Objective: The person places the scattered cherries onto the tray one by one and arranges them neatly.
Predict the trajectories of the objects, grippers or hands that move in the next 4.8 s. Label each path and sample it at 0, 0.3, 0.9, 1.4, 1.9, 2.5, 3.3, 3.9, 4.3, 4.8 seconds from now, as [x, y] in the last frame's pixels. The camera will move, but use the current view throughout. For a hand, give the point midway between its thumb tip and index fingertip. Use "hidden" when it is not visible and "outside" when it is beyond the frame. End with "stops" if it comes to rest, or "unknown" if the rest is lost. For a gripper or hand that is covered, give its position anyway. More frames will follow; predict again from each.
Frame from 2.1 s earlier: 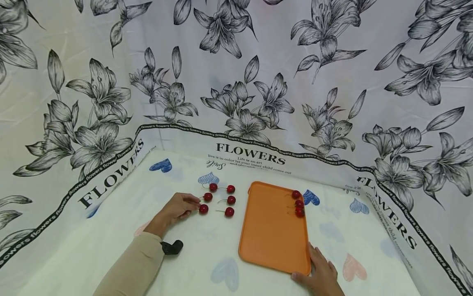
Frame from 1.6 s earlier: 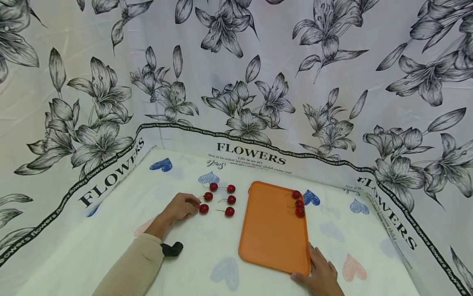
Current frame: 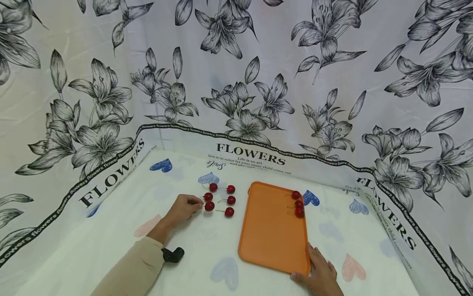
red cherry: [209, 206] [233, 212] [275, 222] [293, 223] [298, 221] [300, 217] stops
left hand: [197, 206] [220, 212] [263, 221] [283, 223] [288, 221] [289, 218] [290, 214] [286, 212] [285, 203] [253, 192]

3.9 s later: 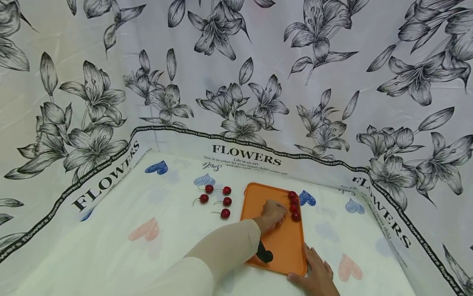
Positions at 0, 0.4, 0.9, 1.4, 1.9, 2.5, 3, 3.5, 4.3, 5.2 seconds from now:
red cherry: [204, 198] [204, 198] [204, 198] [204, 198] [204, 198] [204, 198] [204, 199] [219, 194] [282, 217] [296, 223]
left hand: [282, 213] [280, 204] [248, 193] [221, 190] [190, 188] [190, 199] [190, 200] [206, 194] [269, 216] [285, 223]

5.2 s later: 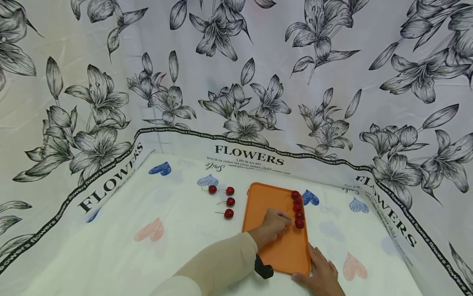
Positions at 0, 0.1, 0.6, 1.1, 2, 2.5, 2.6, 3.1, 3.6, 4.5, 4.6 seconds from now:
left hand: [288, 223] [288, 223] [289, 222] [290, 222] [283, 219] [271, 198] [265, 194] [230, 182] [206, 177] [199, 188] [200, 190]

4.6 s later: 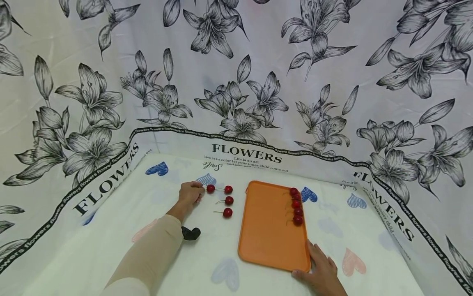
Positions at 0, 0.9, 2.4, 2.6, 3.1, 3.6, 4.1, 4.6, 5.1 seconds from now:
red cherry: [211, 188] [221, 184] [283, 223] [290, 229] [297, 232] [298, 231] [300, 229] [300, 230] [300, 233]
left hand: [198, 189] [210, 186] [274, 224] [280, 229] [286, 231] [288, 231] stops

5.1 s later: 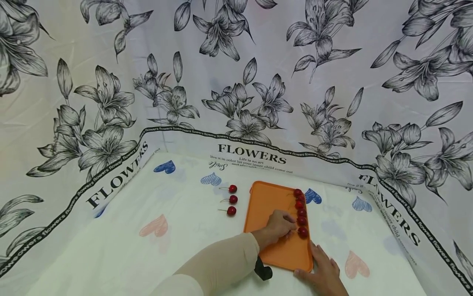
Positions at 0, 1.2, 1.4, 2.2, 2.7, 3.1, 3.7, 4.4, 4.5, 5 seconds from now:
red cherry: [231, 211] [231, 211] [231, 211] [231, 211] [231, 211] [231, 206] [241, 214] [282, 236] [286, 240] [301, 248]
left hand: [292, 227] [231, 192] [222, 194] [217, 209] [217, 213] [218, 211] [227, 210] [267, 232] [272, 235] [287, 243]

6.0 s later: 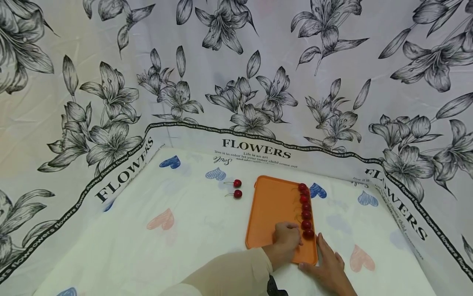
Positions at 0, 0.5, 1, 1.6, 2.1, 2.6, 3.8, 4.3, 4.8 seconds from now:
left hand: [295, 232] [296, 233] [295, 231] [287, 229] [272, 218] [241, 197] [224, 194] stops

